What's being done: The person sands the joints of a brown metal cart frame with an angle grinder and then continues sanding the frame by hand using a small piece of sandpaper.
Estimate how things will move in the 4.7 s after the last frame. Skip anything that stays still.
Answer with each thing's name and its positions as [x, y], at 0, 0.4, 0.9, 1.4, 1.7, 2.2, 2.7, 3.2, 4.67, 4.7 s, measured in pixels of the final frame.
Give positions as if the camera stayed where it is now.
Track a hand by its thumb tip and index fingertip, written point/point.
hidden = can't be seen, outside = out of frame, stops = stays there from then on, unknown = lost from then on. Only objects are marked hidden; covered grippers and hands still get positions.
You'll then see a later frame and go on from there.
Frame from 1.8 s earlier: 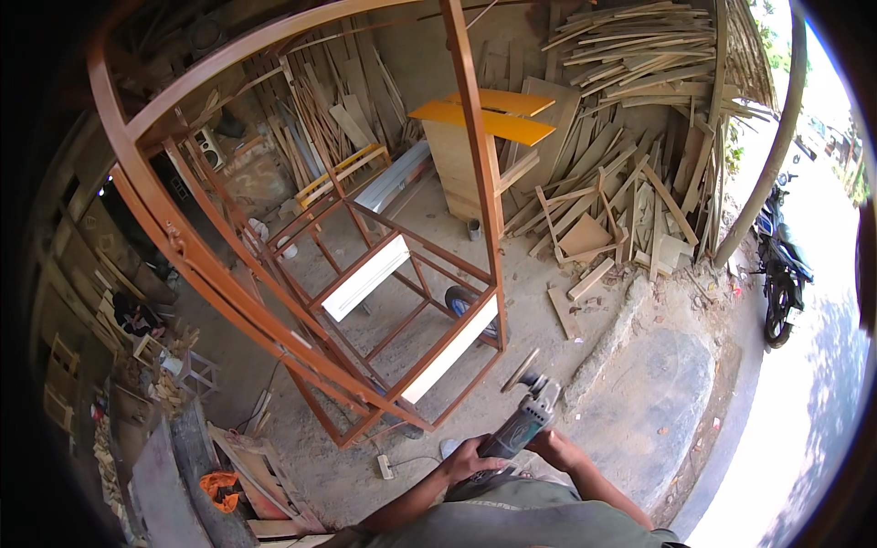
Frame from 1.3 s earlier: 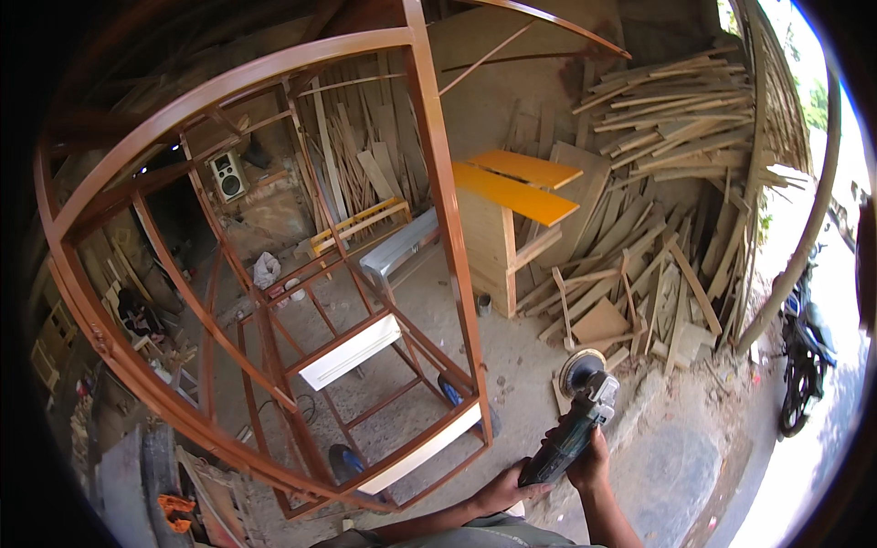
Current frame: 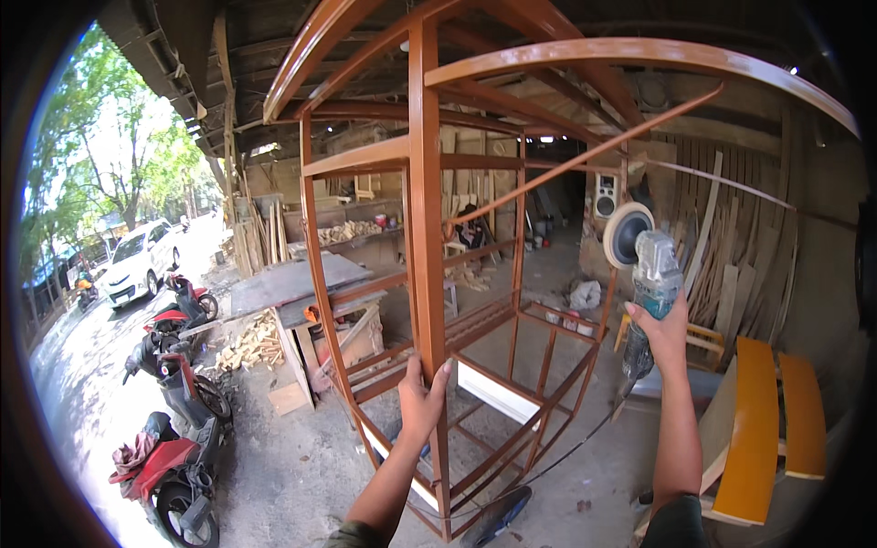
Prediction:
teal and silver angle grinder: [654, 285] [594, 187] [529, 181] [522, 182] [527, 177] [527, 175] [526, 172] [524, 181] stops
left hand: [448, 366]/[432, 359] [444, 359]/[438, 370] [431, 361]/[430, 365] [435, 358]/[433, 364] [436, 358]/[434, 364] [439, 358]/[437, 365] [440, 359]/[436, 366] stops
right hand: [631, 305]/[658, 271] [580, 209]/[589, 160] [521, 211]/[520, 162] [515, 209]/[516, 159] [516, 207]/[522, 156] [517, 210]/[520, 150] [516, 205]/[519, 153] [516, 217]/[518, 157] stops

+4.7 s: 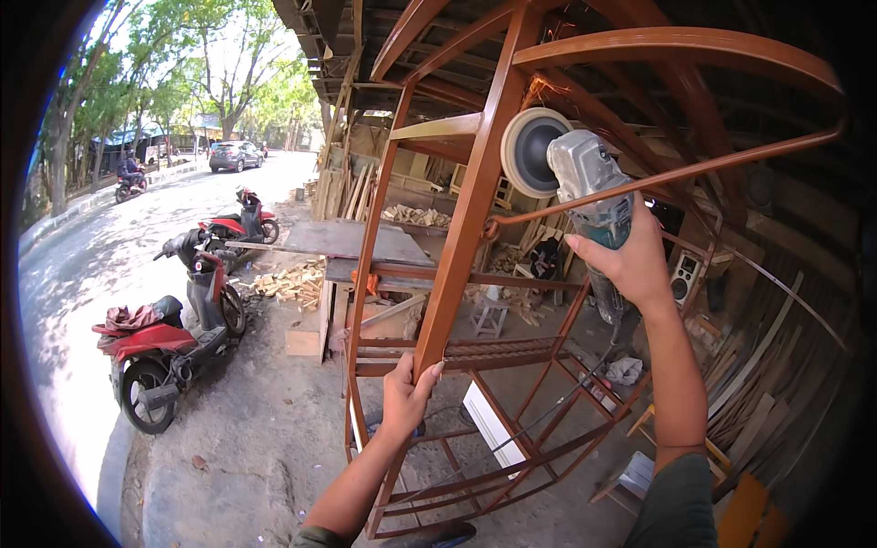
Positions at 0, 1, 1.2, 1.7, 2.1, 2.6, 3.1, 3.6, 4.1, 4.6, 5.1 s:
teal and silver angle grinder: [600, 207] [603, 203] [603, 202] [607, 191] [604, 199] [600, 196] [600, 195] [576, 220] [565, 223] [575, 212] [581, 209]
right hand: [576, 240]/[600, 183] [576, 232]/[602, 182] [577, 231]/[603, 179] [580, 223]/[606, 176] [577, 235]/[601, 184] [573, 231]/[597, 179] [575, 229]/[598, 181] [553, 243]/[567, 206] [545, 241]/[550, 221] [550, 230]/[563, 196] [559, 239]/[584, 184]

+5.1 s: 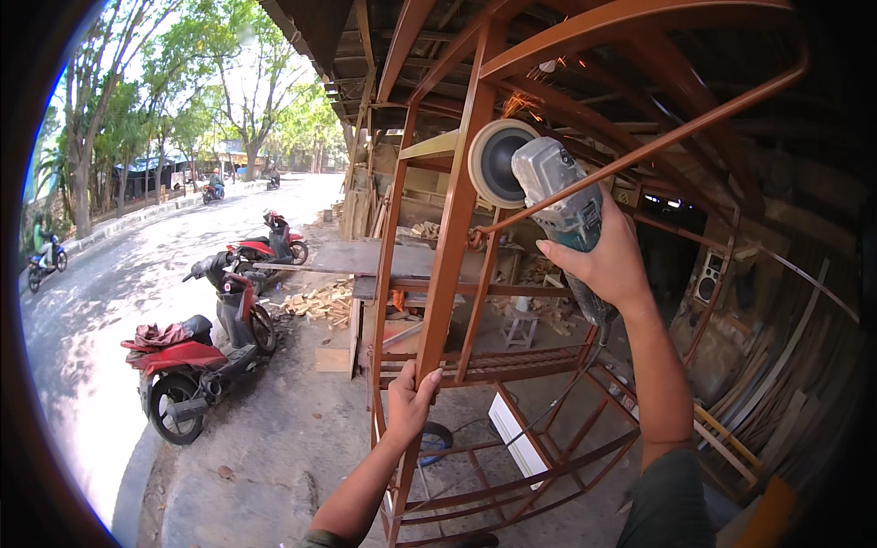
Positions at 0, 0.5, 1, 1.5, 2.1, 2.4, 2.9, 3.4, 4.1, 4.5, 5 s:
teal and silver angle grinder: [567, 212] [574, 217] [575, 213] [573, 219] [567, 224] [572, 220] [590, 199] [591, 201] [579, 200] stops
right hand: [546, 243]/[570, 187] [553, 250]/[577, 189] [553, 252]/[574, 191] [551, 258]/[573, 189] [548, 262]/[569, 192] [552, 252]/[573, 188] [564, 233]/[588, 178] [562, 237]/[588, 178] [553, 234]/[580, 180] [562, 229]/[587, 177] [561, 229]/[586, 180]

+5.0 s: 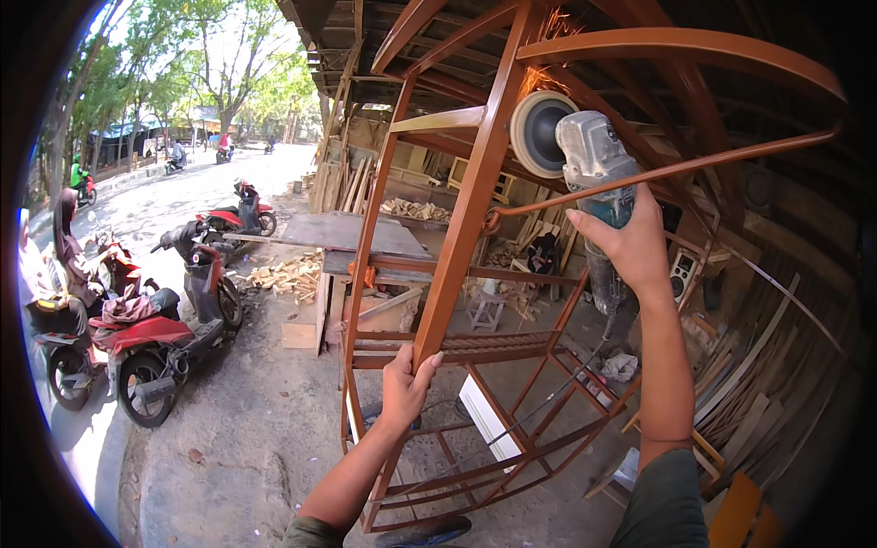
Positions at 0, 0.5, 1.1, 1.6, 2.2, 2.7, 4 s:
teal and silver angle grinder: [602, 188] [598, 188] [601, 191] [593, 188] [595, 197] [588, 216] [561, 210]
right hand: [578, 217]/[603, 172] [572, 217]/[597, 173] [578, 213]/[602, 172] [575, 208]/[587, 175] [573, 212]/[582, 189] [565, 227]/[576, 205] [549, 218]/[545, 205]

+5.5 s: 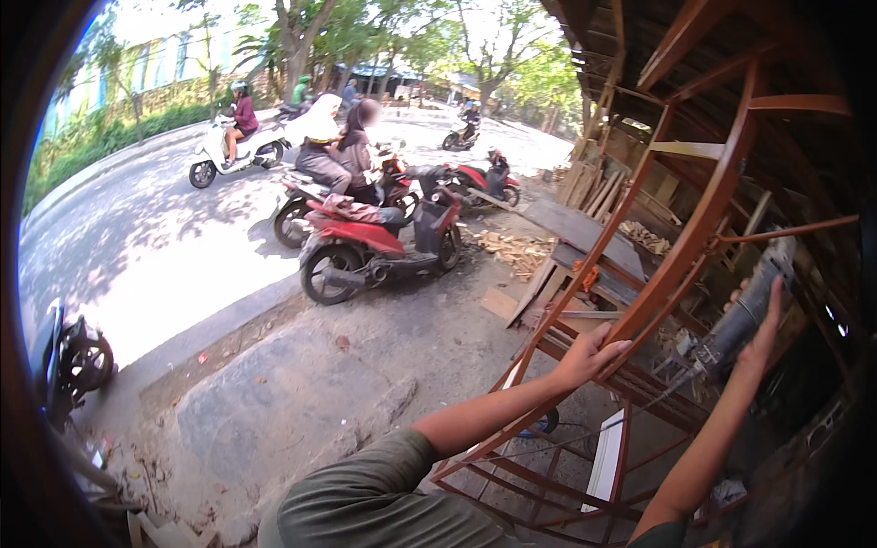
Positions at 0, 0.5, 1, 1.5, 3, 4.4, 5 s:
teal and silver angle grinder: [755, 299] [711, 469] [679, 543] outside outside outside outside
left hand: [625, 345]/[624, 337] [624, 345]/[617, 347] [719, 201]/[697, 193] [740, 143]/[689, 131] [402, 498]/[386, 498] [527, 414]/[529, 380] [569, 365]/[564, 334]
right hand: [780, 279]/[756, 271] [732, 474]/[721, 449] outside/[699, 534] outside/[697, 547] outside outside outside

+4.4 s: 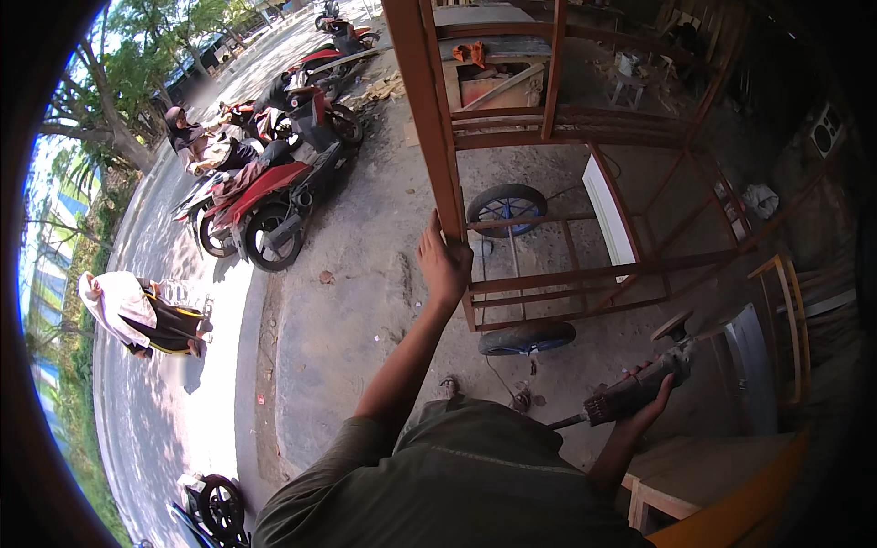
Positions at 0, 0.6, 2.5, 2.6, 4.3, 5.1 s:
teal and silver angle grinder: [641, 386] [633, 376] [648, 334] [646, 336] [631, 371] [637, 368]
left hand: [462, 243]/[433, 210] [435, 176]/[400, 151] [452, 199]/[452, 151] [443, 189]/[443, 134] [444, 305]/[452, 252] [394, 138]/[377, 109]
right hand: [673, 377]/[660, 355] [665, 373]/[644, 351] [673, 330]/[646, 313] [673, 334]/[646, 316] [656, 370]/[638, 349] [664, 363]/[641, 345]

